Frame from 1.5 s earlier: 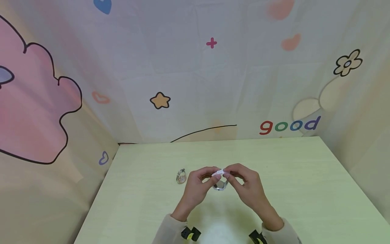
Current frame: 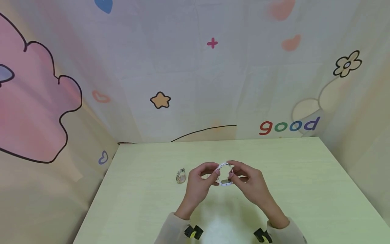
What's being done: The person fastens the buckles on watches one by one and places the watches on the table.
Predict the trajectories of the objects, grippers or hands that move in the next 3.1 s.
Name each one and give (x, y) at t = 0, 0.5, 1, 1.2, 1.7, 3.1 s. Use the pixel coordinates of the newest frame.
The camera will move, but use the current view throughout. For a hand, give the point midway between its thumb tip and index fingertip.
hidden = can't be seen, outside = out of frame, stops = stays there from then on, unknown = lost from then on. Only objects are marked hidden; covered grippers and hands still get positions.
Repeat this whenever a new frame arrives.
white-strap wristwatch: (225, 174) (225, 177) (230, 173) (234, 170) (239, 168) (246, 175)
left hand: (221, 166) (220, 167) (225, 164) (229, 163) (233, 161) (238, 166)
right hand: (228, 166) (229, 170) (234, 164) (238, 163) (242, 161) (248, 165)

